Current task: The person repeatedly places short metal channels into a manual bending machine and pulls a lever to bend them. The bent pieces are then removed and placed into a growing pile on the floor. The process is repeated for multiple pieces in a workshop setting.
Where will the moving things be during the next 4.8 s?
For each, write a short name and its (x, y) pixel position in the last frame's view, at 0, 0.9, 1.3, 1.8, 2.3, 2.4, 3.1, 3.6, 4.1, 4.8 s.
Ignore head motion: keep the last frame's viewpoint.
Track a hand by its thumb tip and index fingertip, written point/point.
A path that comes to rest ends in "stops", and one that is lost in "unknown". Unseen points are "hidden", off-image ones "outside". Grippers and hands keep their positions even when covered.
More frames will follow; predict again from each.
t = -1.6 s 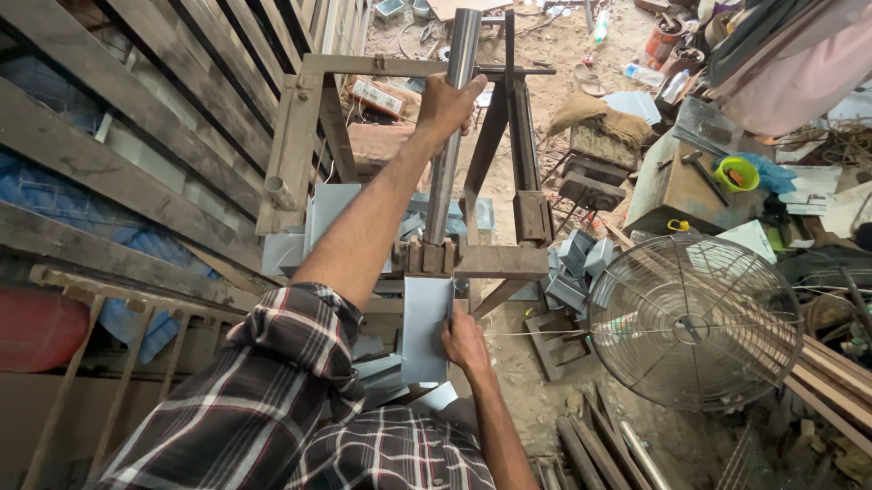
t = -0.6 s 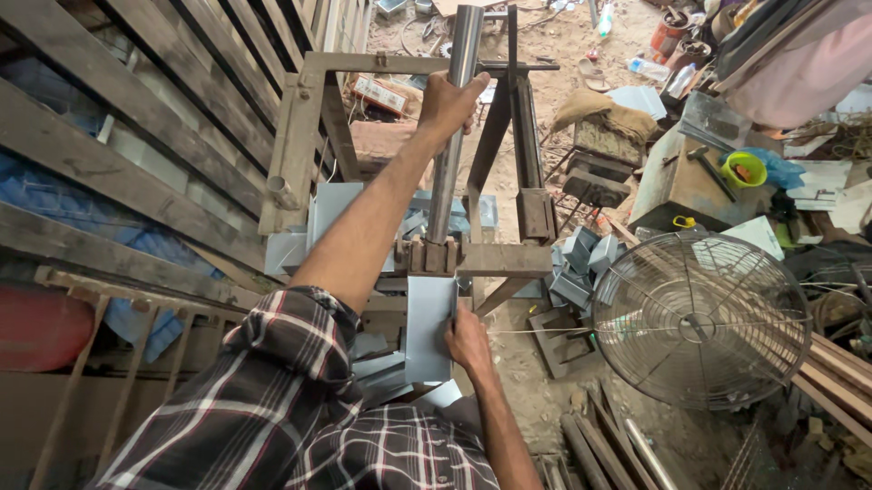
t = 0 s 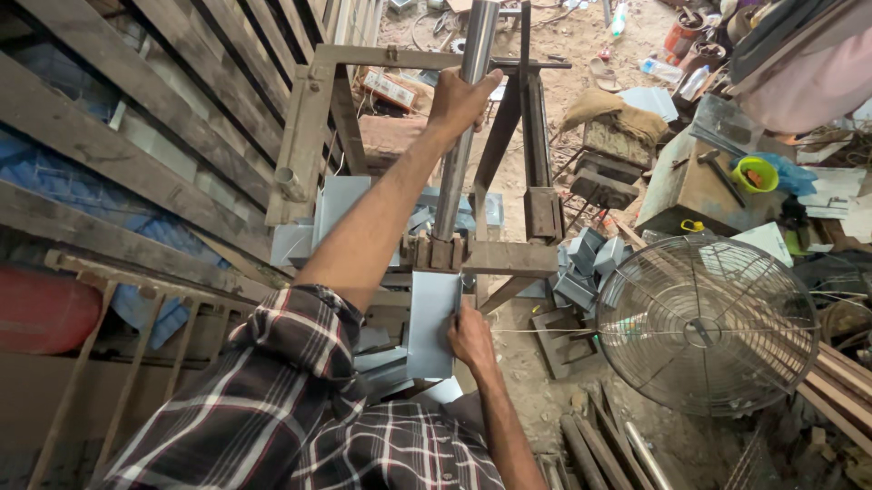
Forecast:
steel pipe lever: (463, 122) (481, 164) (478, 165) (474, 170) (472, 178) (473, 178) (470, 198) (470, 210) (461, 271) (446, 348)
left hand: (508, 65)/(492, 92) (514, 165)/(508, 158) (513, 169)/(492, 173) (503, 183)/(490, 172) (504, 190)/(482, 187) (503, 191)/(481, 188) (502, 207)/(485, 202) (501, 218)/(481, 215) (500, 269)/(478, 260) (484, 363)/(467, 351)
right hand: (456, 318)/(456, 304) (464, 312)/(478, 290) (542, 55)/(482, 76) (504, 63)/(487, 107) (501, 77)/(485, 123) (500, 79)/(485, 127) (497, 108)/(478, 158) (498, 132)/(477, 177) (487, 232)/(469, 271) (455, 400)/(452, 414)

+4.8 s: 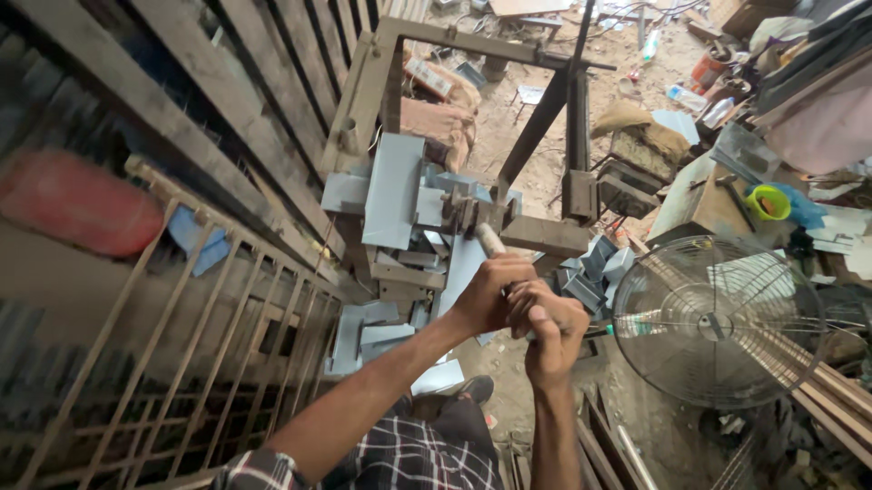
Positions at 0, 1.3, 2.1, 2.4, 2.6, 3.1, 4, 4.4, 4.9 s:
steel pipe lever: (515, 279) (512, 266) (518, 271) (530, 215) (539, 142) (535, 93) (540, 90) (538, 99) (535, 92)
grey sheet-metal channel: (463, 272) (463, 272) (462, 273) (463, 300) (466, 290) (461, 276) (473, 300) (517, 351) (467, 314)
left hand: (540, 304)/(525, 292) (539, 302)/(528, 291) (554, 292)/(532, 283) (557, 226)/(537, 226) (576, 133)/(561, 147) (582, 51)/(564, 72) (581, 56)/(564, 75) (582, 54)/(565, 78) (585, 48)/(565, 75)
right hand: (536, 310)/(523, 331) (542, 298)/(525, 324) (496, 306)/(501, 286) (510, 295)/(490, 293) (496, 309)/(496, 286) (448, 260)/(459, 249) (451, 294)/(469, 285) (507, 366)/(506, 351) (494, 302)/(497, 284)

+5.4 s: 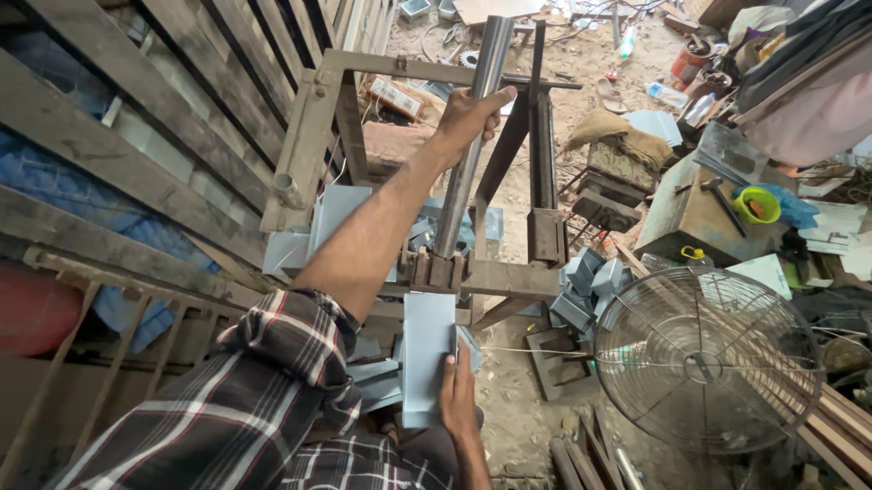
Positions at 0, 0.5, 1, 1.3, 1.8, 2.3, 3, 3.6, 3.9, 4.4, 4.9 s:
grey sheet-metal channel: (429, 358) (429, 353) (429, 356) (431, 355) (435, 350) (432, 342) stops
right hand: (451, 355)/(455, 334) (451, 354)/(458, 332) (451, 358)/(458, 336) (453, 355)/(459, 332) (457, 346)/(462, 323) (455, 333)/(460, 309) (453, 327)/(461, 304) stops

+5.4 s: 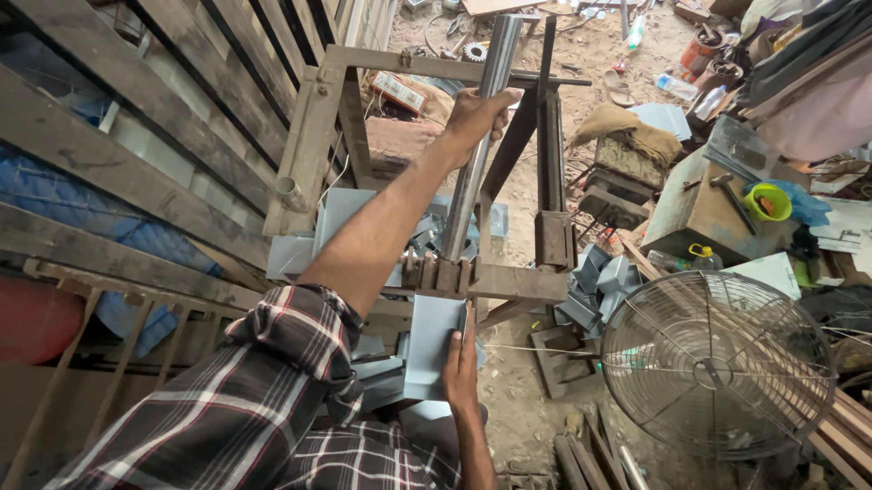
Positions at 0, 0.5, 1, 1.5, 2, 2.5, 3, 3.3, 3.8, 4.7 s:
steel pipe lever: (480, 139) (482, 138) (485, 142) (489, 184) (488, 201) (492, 215) (482, 272) (473, 333) (454, 385) (465, 375)
left hand: (523, 90)/(511, 109) (525, 91)/(514, 107) (528, 104)/(518, 120) (531, 178)/(508, 193) (530, 193)/(508, 206) (529, 215)/(513, 207) (521, 271)/(496, 262) (512, 322)/(491, 311) (497, 388)/(475, 380) (503, 389)/(476, 382)
right hand: (458, 333)/(468, 307) (460, 331)/(469, 306) (457, 328)/(466, 304) (445, 321)/(490, 305) (528, 237)/(526, 230) (568, 104)/(512, 146) (548, 208)/(502, 248) (529, 316)/(491, 346) (492, 418)/(471, 435) (437, 405)/(459, 370)

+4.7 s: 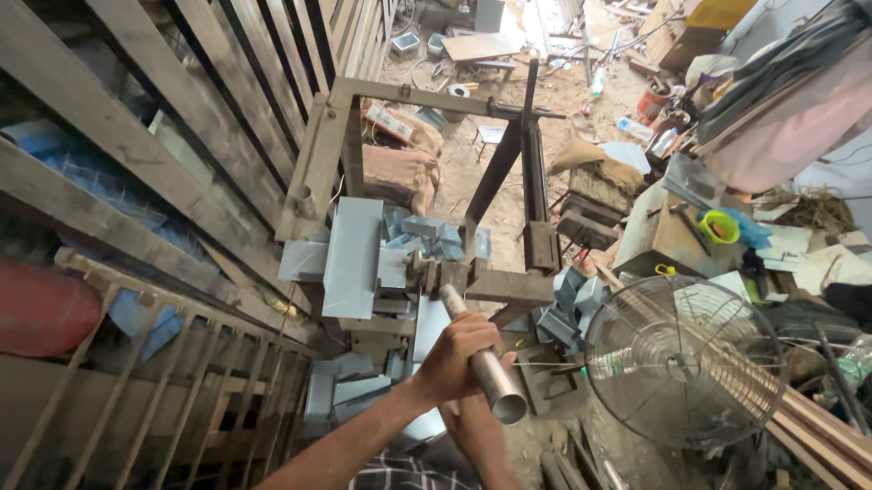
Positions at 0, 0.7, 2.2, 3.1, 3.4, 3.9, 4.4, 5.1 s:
steel pipe lever: (478, 350) (478, 343) (498, 192) (494, 183) (484, 186) (484, 183) (472, 188) (415, 235)
grey sheet-metal channel: (432, 335) (431, 326) (452, 327) (448, 334) (433, 418) (473, 404) (508, 373) (530, 331)
left hand: (512, 360)/(489, 355) (516, 349)/(496, 350) (532, 182)/(524, 181) (533, 170)/(525, 175) (524, 159)/(509, 172) (522, 165)/(505, 179) (502, 172)/(489, 176) (408, 203)/(406, 216)
right hand: (441, 400)/(461, 366) (426, 354)/(433, 331) (451, 353)/(434, 343) (449, 357)/(440, 355) (448, 414)/(446, 403) (470, 415)/(487, 396) (510, 369)/(510, 363) (532, 318)/(526, 320)

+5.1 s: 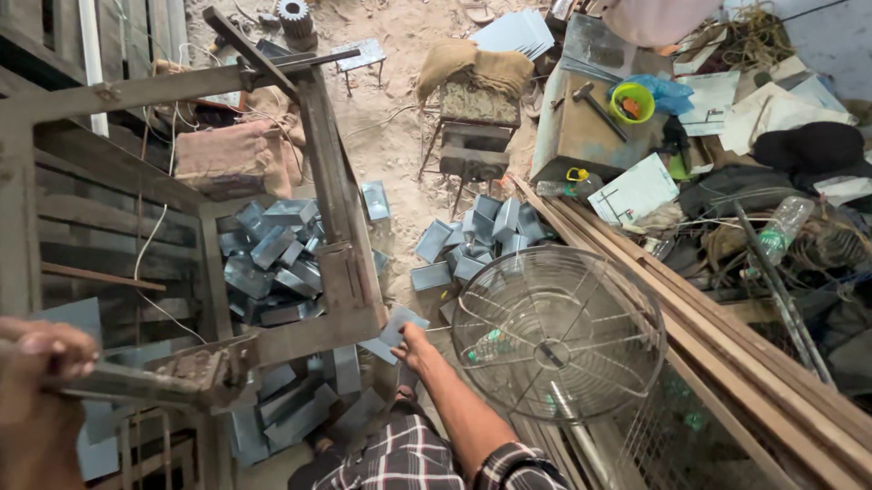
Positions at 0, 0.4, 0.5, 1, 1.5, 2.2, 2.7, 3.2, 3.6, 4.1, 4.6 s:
steel pipe lever: (82, 377) (104, 391) (107, 388) (87, 387) (83, 389) (82, 386) (87, 377) (59, 325) (84, 311) (140, 303) (140, 257)
grey sheet-metal channel: (402, 328) (412, 266) (417, 252) (429, 245) (501, 194) (498, 205) (484, 217) hidden hidden hidden hidden
grey sheet-metal channel: (75, 367) (75, 367) (75, 367) (75, 367) (75, 367) (75, 367) (75, 367) (75, 367) (75, 367) (100, 370) (79, 408)
left hand: (42, 343)/(50, 360) (75, 349)/(79, 365) (80, 345)/(83, 362) (70, 348)/(69, 369) (45, 347)/(57, 369) (40, 347)/(55, 372) (43, 331)/(59, 356) (99, 286)/(103, 300) (97, 271)/(118, 253) (159, 300)/(169, 307) (144, 242)/(175, 238)
right hand: (394, 321)/(394, 317) (408, 255)/(406, 256) (414, 240)/(413, 244) (440, 214)/(427, 221) (521, 168)/(508, 169) (537, 167)/(530, 164) (555, 139)/(556, 125) (394, 324)/(387, 341) (197, 463)/(189, 445) (95, 359)/(103, 309) (122, 438)/(106, 413)

